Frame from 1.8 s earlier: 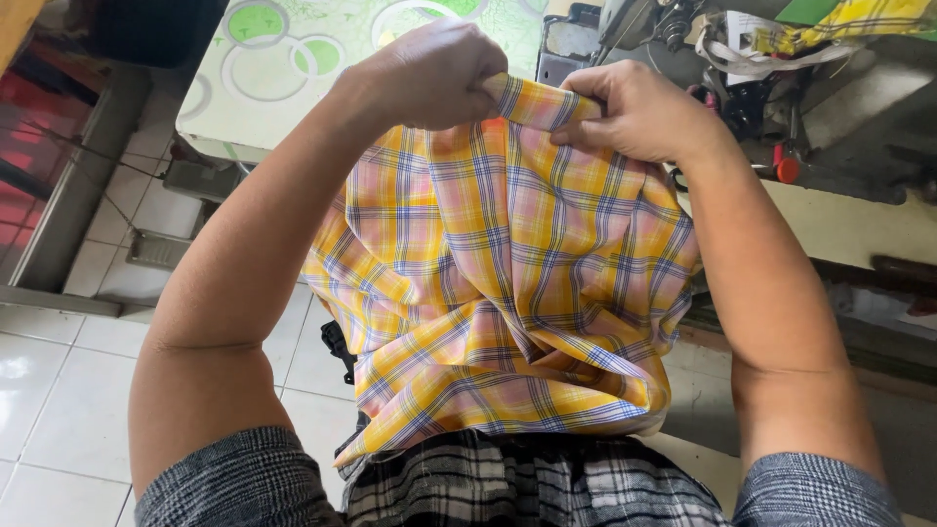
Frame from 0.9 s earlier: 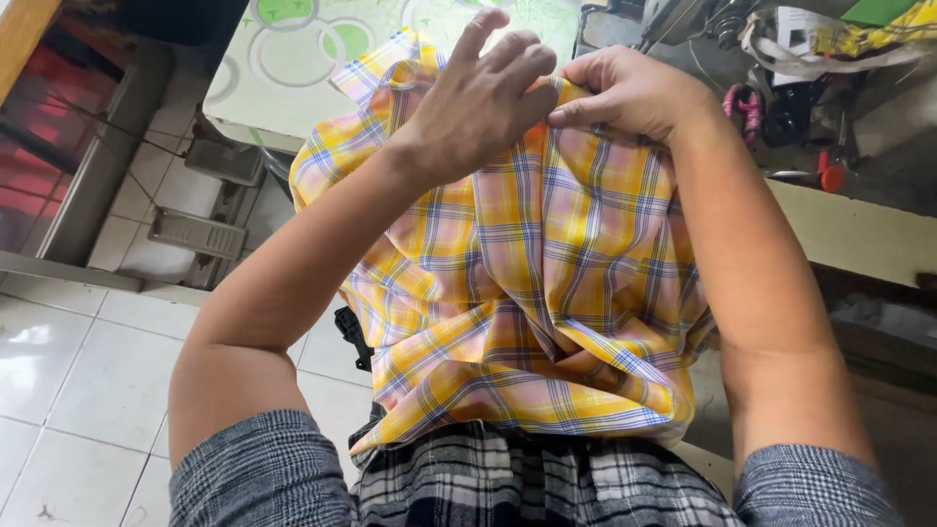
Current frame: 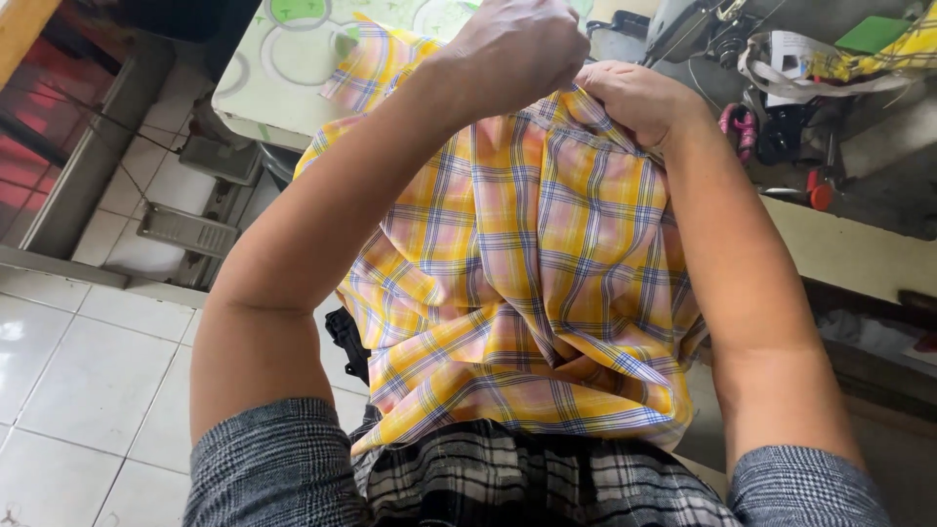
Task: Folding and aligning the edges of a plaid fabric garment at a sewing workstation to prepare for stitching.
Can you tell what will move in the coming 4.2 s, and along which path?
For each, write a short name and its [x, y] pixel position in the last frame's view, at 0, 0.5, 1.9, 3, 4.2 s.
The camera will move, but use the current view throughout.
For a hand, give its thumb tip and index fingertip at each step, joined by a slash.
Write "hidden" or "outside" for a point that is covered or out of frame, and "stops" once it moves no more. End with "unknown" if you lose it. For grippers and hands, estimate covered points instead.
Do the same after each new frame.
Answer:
left hand: [548, 59]/[550, 83] [572, 79]/[535, 101] [536, 125]/[534, 133] [530, 133]/[529, 132] [534, 144]/[525, 146]
right hand: [575, 75]/[559, 93] [545, 78]/[541, 109] [573, 76]/[548, 109] [555, 103]/[542, 115] [533, 135]/[558, 150]

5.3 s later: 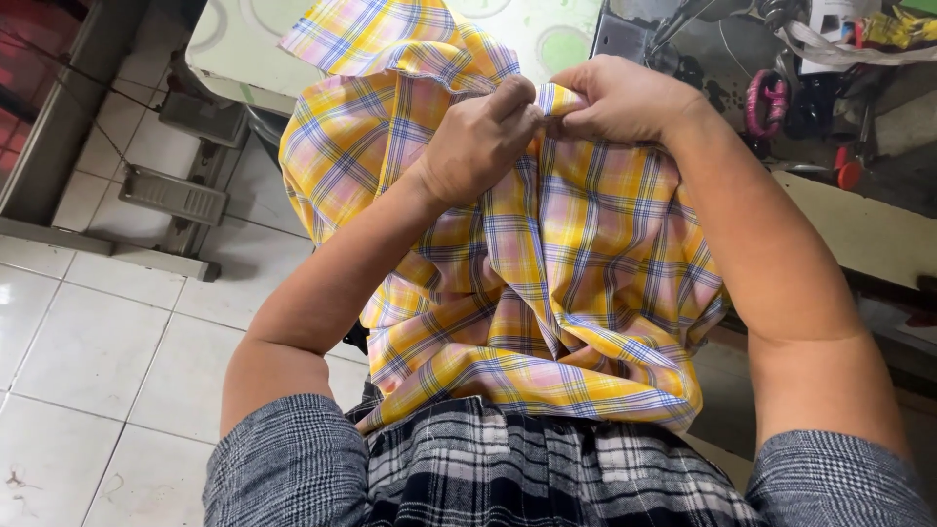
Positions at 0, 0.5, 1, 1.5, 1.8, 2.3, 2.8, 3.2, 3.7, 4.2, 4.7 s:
yellow plaid garment: [512, 244] [513, 235] [513, 236] [509, 233] [509, 235] [507, 237] [523, 251] stops
left hand: [540, 119]/[528, 124] [546, 102]/[532, 104] [550, 99]/[524, 106] [545, 99]/[538, 100] [548, 102]/[538, 101] [515, 105]/[509, 106] [544, 121]/[547, 64] [547, 113]/[539, 115] [551, 122]/[535, 121] [542, 112]/[534, 121] [531, 117]/[520, 123]
right hand: [557, 127]/[555, 134] [563, 128]/[550, 96] [554, 126]/[552, 97] [546, 88]/[551, 91] [544, 94]/[547, 88] [539, 120]/[547, 88] [555, 122]/[561, 81] [566, 127]/[573, 88] [566, 114]/[562, 94] [605, 135]/[595, 125] [595, 123]/[587, 126]

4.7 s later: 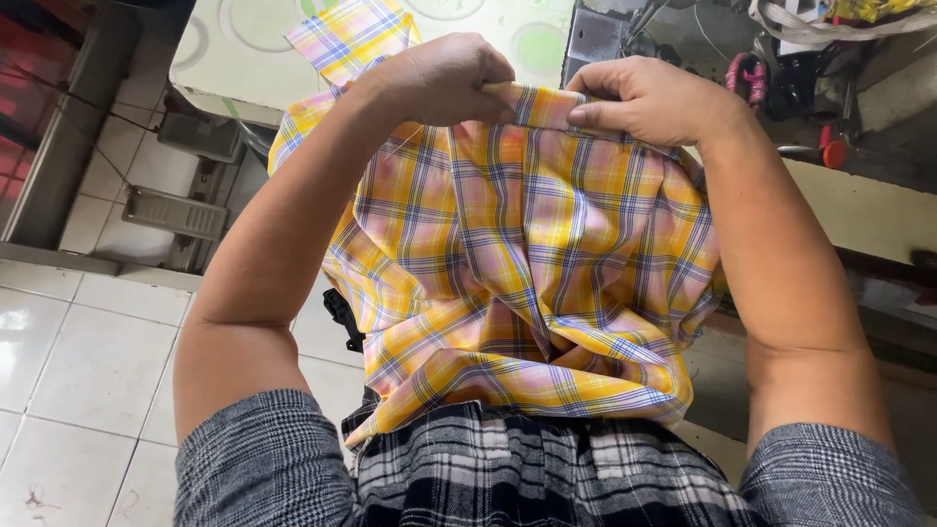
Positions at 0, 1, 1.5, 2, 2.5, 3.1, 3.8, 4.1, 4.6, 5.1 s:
yellow plaid garment: [512, 253] [509, 254] [505, 254] [504, 251] [508, 261] [510, 268] [510, 247] [505, 241] [495, 241] [495, 238]
left hand: [509, 113]/[499, 121] [499, 117]/[479, 120] [496, 112]/[467, 116] [499, 109]/[473, 114] [500, 101]/[481, 108] [520, 101]/[494, 107] [508, 86]/[472, 92] [510, 72]/[487, 89] [487, 87]/[470, 95] [489, 89]/[470, 94]
right hand: [573, 116]/[566, 119] [550, 96]/[562, 111] [525, 143]/[554, 139] [537, 153]/[559, 89] [566, 158]/[572, 144] [594, 138]/[587, 118] [593, 142]/[587, 131] [589, 142]/[591, 133] [562, 135]/[561, 109] [550, 126]/[536, 106]

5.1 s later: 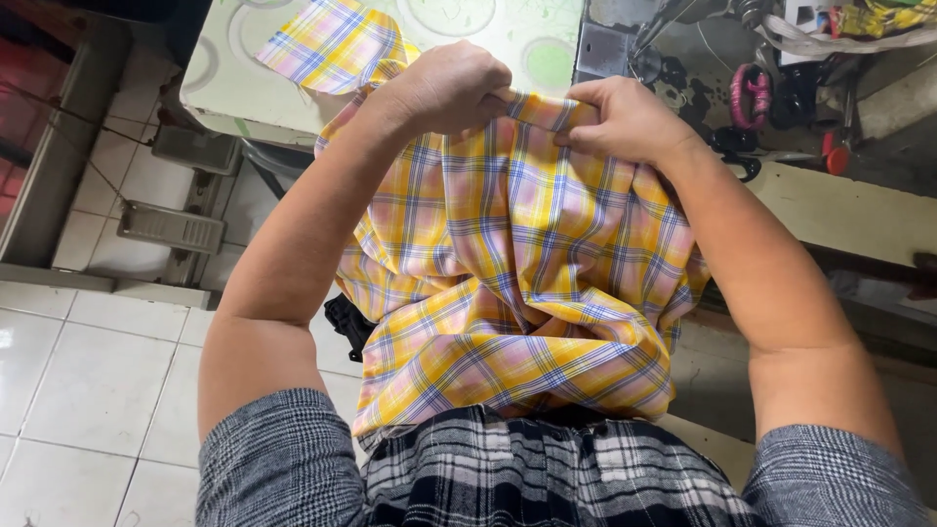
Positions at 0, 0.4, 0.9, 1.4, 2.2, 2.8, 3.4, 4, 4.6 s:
yellow plaid garment: [508, 249] [505, 249] [503, 249] [500, 249] [508, 264] [531, 259] [550, 255] [531, 248] [515, 257]
left hand: [500, 103]/[481, 108] [492, 99]/[478, 107] [502, 105]/[477, 107] [495, 107]/[476, 107] [531, 121]/[518, 116] outside outside outside [545, 126]/[539, 133]
right hand: [563, 139]/[547, 119] [539, 128]/[543, 132] [518, 118]/[510, 121] [512, 124]/[517, 121] [548, 123]/[529, 100] [551, 125]/[535, 112] [575, 131]/[596, 130] [610, 93]/[641, 90] [559, 132]/[561, 135]

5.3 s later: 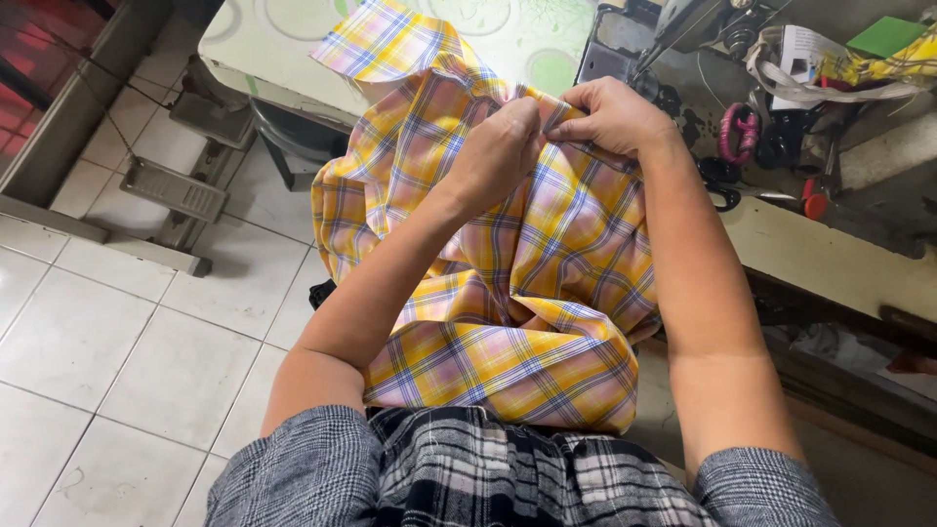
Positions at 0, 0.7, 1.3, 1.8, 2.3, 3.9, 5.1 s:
left hand: [540, 127]/[530, 136] [543, 126]/[539, 132] [547, 133]/[554, 133] [545, 139]/[545, 147] [540, 147]/[535, 157] [471, 18]/[490, 12] [423, 63]/[469, 15]
right hand: [548, 133]/[546, 131] [547, 133]/[544, 129] [556, 135]/[551, 129] [556, 139]/[552, 132] [556, 121]/[548, 127] [557, 154]/[549, 135] [584, 160]/[577, 139]

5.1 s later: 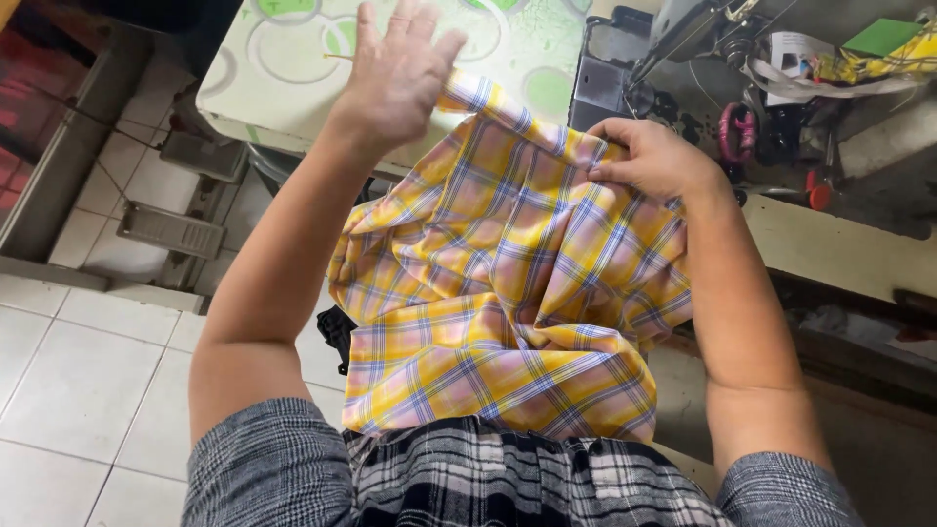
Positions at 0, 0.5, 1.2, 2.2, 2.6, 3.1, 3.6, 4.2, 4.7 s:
yellow plaid garment: [508, 271] [507, 273] [507, 278] [527, 283] [526, 282] [529, 284] [544, 292] [521, 303] [529, 297]
left hand: [421, 96]/[463, 44] [514, 118]/[509, 121] [509, 125]/[504, 128] [497, 123]/[498, 123] [491, 122]/[495, 124] [478, 117]/[484, 118] [572, 170]/[580, 120] [583, 211]/[580, 186] [562, 182]/[547, 180]
right hand: [590, 176]/[581, 156] [554, 171]/[547, 109] [593, 127]/[595, 110] [722, 178]/[734, 168] [678, 214]/[684, 205] [699, 250]/[728, 220] [743, 290]/[735, 289] [674, 307]/[674, 288] [706, 250]/[730, 252]

